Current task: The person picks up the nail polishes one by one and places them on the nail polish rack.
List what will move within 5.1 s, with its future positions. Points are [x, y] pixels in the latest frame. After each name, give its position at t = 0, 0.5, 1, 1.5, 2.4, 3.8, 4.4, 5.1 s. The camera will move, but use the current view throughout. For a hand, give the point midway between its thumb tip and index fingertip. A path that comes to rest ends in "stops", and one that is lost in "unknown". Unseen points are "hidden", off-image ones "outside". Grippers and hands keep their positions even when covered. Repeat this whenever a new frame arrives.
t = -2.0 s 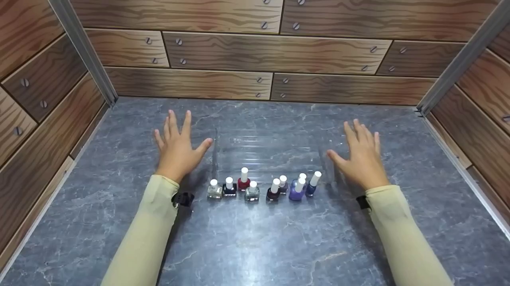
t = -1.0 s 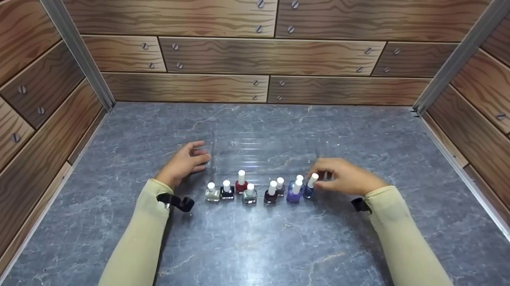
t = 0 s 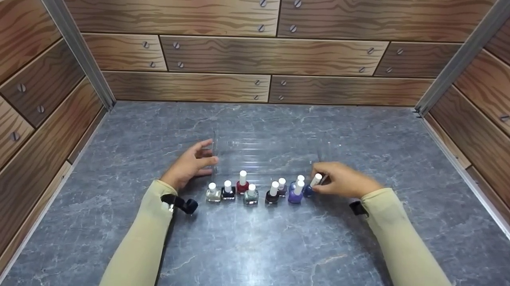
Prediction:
navy blue nail polish bottle: [312, 186] [312, 186] [312, 186] [312, 186] [314, 185] [324, 155] [333, 146] [334, 147]
right hand: [319, 190] [316, 189] [317, 190] [317, 190] [318, 189] [329, 156] [339, 143] [339, 143]

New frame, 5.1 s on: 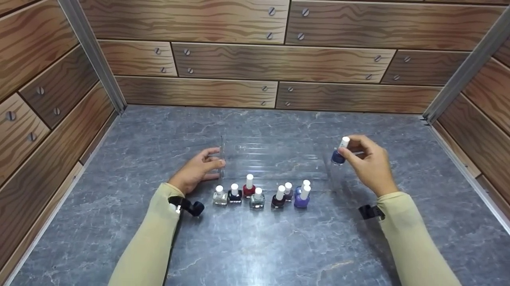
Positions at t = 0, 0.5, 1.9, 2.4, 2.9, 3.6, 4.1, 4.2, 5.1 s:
navy blue nail polish bottle: [340, 153] [339, 150] [322, 136] stops
light blue nail polish bottle: [304, 188] [304, 188] [304, 188] [304, 188] [304, 188] [304, 188] [304, 188] [304, 188] [313, 191]
right hand: [345, 149] [347, 146] [329, 136] [343, 142] [337, 151] [318, 175] [312, 187] [312, 188] [319, 192]

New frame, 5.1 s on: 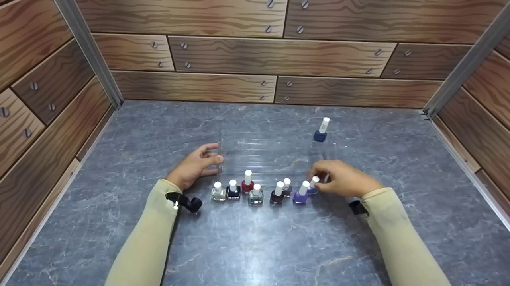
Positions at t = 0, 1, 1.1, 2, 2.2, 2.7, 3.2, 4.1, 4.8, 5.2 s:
light blue nail polish bottle: [312, 187] [311, 187] [311, 187] [311, 186] [312, 186] [315, 182] [316, 163] [315, 153] stops
right hand: [318, 187] [317, 189] [317, 189] [317, 189] [317, 189] [318, 183] [321, 165] [320, 152] stops

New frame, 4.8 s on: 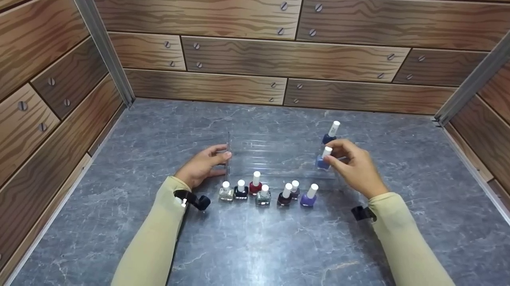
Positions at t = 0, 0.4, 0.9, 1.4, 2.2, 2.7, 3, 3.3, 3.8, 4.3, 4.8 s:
light blue nail polish bottle: [324, 160] [325, 159] [324, 160] [325, 158] [312, 154] [296, 133] [290, 134] [285, 138] stops
right hand: [330, 156] [332, 157] [331, 158] [332, 155] [323, 155] [304, 133] [297, 133] [292, 136] [310, 136] [338, 152] [337, 158]

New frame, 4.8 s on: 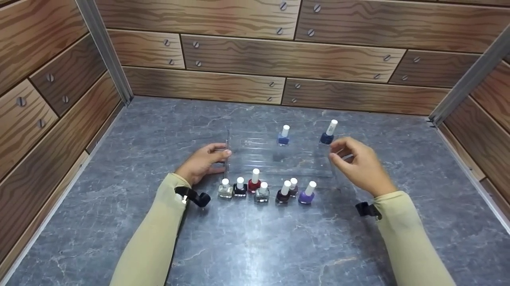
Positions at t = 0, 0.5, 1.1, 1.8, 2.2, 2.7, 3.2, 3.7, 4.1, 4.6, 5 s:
right hand: [335, 156] [332, 159] [332, 164] [314, 197] stops

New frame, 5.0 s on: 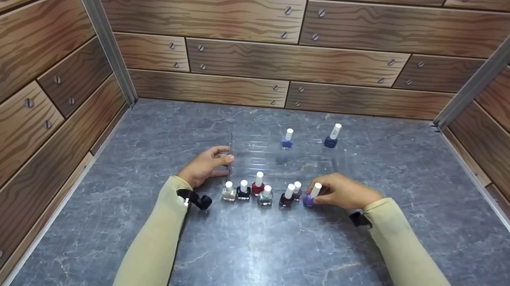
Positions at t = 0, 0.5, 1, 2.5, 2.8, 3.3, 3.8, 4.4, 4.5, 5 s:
purple nail polish bottle: [312, 196] [317, 172] [296, 125] [248, 136] stops
right hand: [316, 201] [322, 178] [300, 130] [255, 138] [265, 131] [315, 163] [333, 160] [316, 171] [311, 176] [299, 192]

